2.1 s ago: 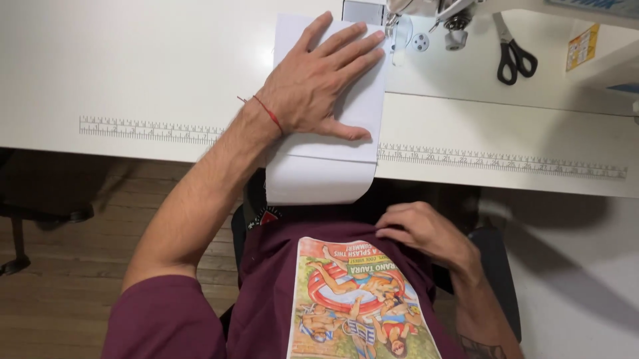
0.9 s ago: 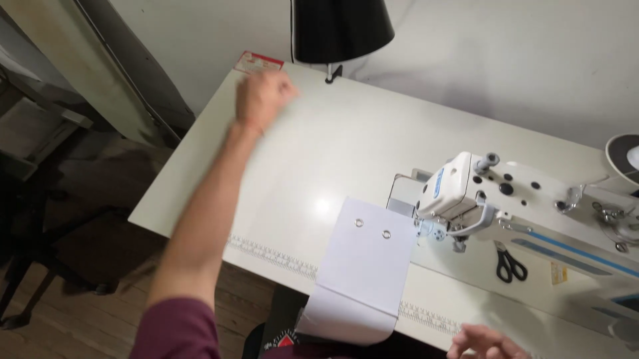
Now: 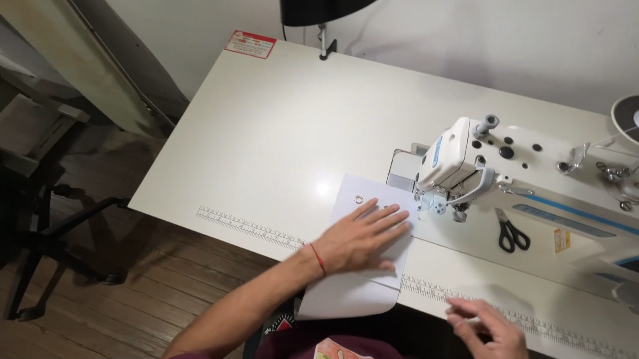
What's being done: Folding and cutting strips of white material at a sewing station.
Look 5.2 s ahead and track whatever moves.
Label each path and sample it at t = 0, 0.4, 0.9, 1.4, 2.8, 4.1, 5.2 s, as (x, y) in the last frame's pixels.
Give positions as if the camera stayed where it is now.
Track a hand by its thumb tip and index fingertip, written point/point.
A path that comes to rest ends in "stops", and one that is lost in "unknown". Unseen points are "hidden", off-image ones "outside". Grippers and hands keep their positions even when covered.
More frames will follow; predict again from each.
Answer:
white fabric strip with two eyelets: (359, 249) (361, 255) (361, 251) (360, 253) (361, 254) (365, 241) (367, 231)
left hand: (394, 264)/(405, 225) (366, 282)/(382, 258) (394, 286)/(414, 226) (391, 289)/(412, 216) (391, 290)/(408, 215) (394, 274)/(412, 199) (400, 248)/(415, 179)
right hand: (451, 318)/(446, 302) (467, 297)/(461, 295) (474, 303)/(471, 299) (562, 297)/(621, 294) (499, 303)/(518, 294) (385, 303)/(399, 279) (392, 303)/(394, 292)

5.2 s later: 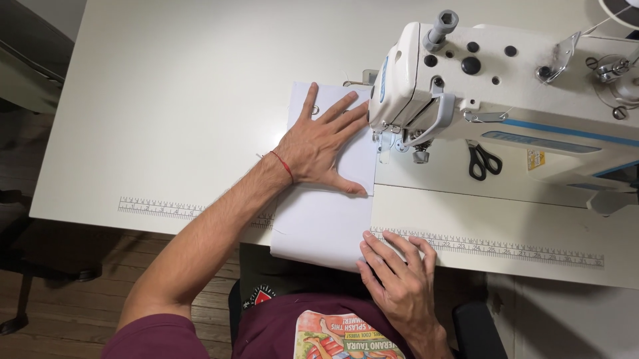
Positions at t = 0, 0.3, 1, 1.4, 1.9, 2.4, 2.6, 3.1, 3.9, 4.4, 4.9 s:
white fabric strip with two eyelets: (326, 184) (325, 182) (327, 171) (327, 166) (325, 158) (327, 151) (328, 150) (328, 153) (326, 151) (307, 131) (236, 154)
black-handled scissors: (480, 158) (480, 158) (480, 158) (480, 158) (480, 158) (480, 158) (480, 158) (480, 158) (477, 180) (488, 203) (319, 225)
left hand: (363, 198)/(370, 114) (364, 190)/(373, 106) (366, 174)/(378, 103) (366, 165)/(384, 89) (367, 154)/(386, 77) (368, 142)/(387, 64) (367, 137)/(387, 62) (369, 129)/(377, 60) (322, 108)/(294, 33) (284, 81)/(258, 46) (201, 116)/(164, 88)
right hand: (360, 259)/(361, 247) (360, 254)/(362, 240) (366, 254)/(371, 236) (496, 234)/(524, 222) (531, 221)/(598, 205) (536, 221)/(604, 205) (540, 222)/(601, 206) (546, 226)/(580, 209) (474, 199)/(483, 172) (479, 229)/(487, 214) (339, 239)/(336, 255)

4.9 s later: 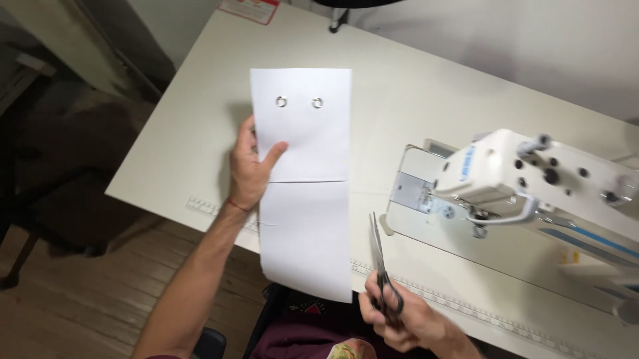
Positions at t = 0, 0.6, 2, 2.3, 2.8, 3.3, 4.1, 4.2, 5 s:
white fabric strip with two eyelets: (305, 184) (300, 194) (280, 223) (275, 226) (274, 223) (273, 224) (274, 221) (274, 222) (275, 230)
black-handled scissors: (381, 271) (355, 215) (310, 186) (299, 174) (299, 166) (294, 161) (293, 160) (294, 161) (293, 172)
left hand: (285, 145)/(261, 115) (286, 160)/(266, 132) (290, 117)/(301, 110) (298, 131)/(300, 127) (304, 128)/(298, 127) (300, 127)/(298, 123) (298, 126)/(294, 127) (299, 128)/(295, 128) (160, 73)/(165, 91)
right hand: (391, 287)/(380, 300) (351, 223)/(351, 241) (311, 192)/(305, 212) (310, 169)/(292, 190) (310, 163)/(292, 187) (302, 160)/(286, 184) (298, 160)/(286, 183) (297, 160)/(288, 182) (290, 181)/(289, 199)

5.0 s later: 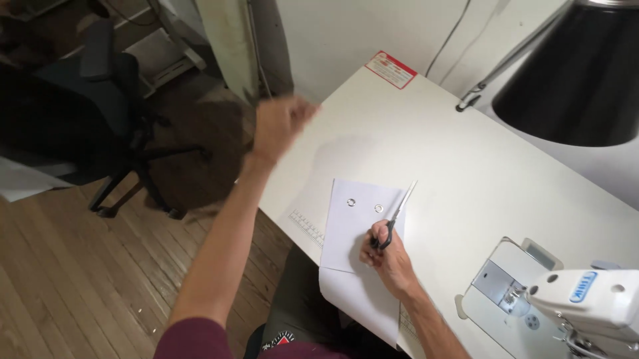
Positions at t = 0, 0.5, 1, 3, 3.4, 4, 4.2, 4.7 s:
white fabric strip with two eyelets: (354, 261) (364, 264) (361, 247) outside outside outside outside hidden
black-handled scissors: (392, 219) (442, 216) (442, 215) hidden hidden hidden hidden hidden
left hand: (319, 108)/(315, 120) (345, 281)/(356, 256) (352, 215)/(343, 172) outside outside unknown
right hand: (384, 225)/(375, 239) (424, 223)/(430, 212) (441, 231)/(451, 230) unknown

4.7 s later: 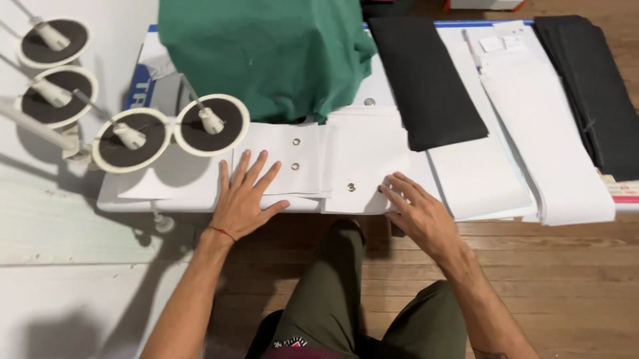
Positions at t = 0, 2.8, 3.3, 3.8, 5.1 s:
white fabric strip with two eyelets: (364, 165) outside outside outside outside
right hand: (387, 212)/(380, 191) outside outside outside outside

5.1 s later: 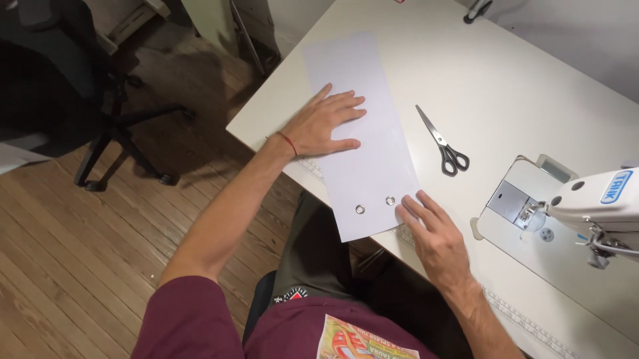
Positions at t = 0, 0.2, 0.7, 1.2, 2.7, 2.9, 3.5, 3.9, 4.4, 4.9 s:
white fabric strip with two eyelets: (361, 140) (360, 133) (359, 131) (363, 133) (362, 132) (362, 132) (366, 128) (367, 125) (360, 131) (366, 194)
left hand: (363, 145)/(364, 113) (361, 142)/(363, 114) (363, 132)/(362, 114) (365, 136)/(360, 115) (364, 133)/(359, 115) (369, 137)/(363, 118) (376, 126)/(374, 123) (377, 124)/(375, 123) (348, 137)/(358, 117) (367, 213)/(353, 193)
right hand: (409, 221)/(396, 208) (411, 229)/(413, 212) (428, 235)/(426, 228) (428, 235)/(422, 218) (429, 232)/(423, 214) (429, 231)/(423, 213) (427, 229)/(423, 211) (425, 230)/(423, 212) (423, 232)/(427, 211) (384, 297)/(375, 277)

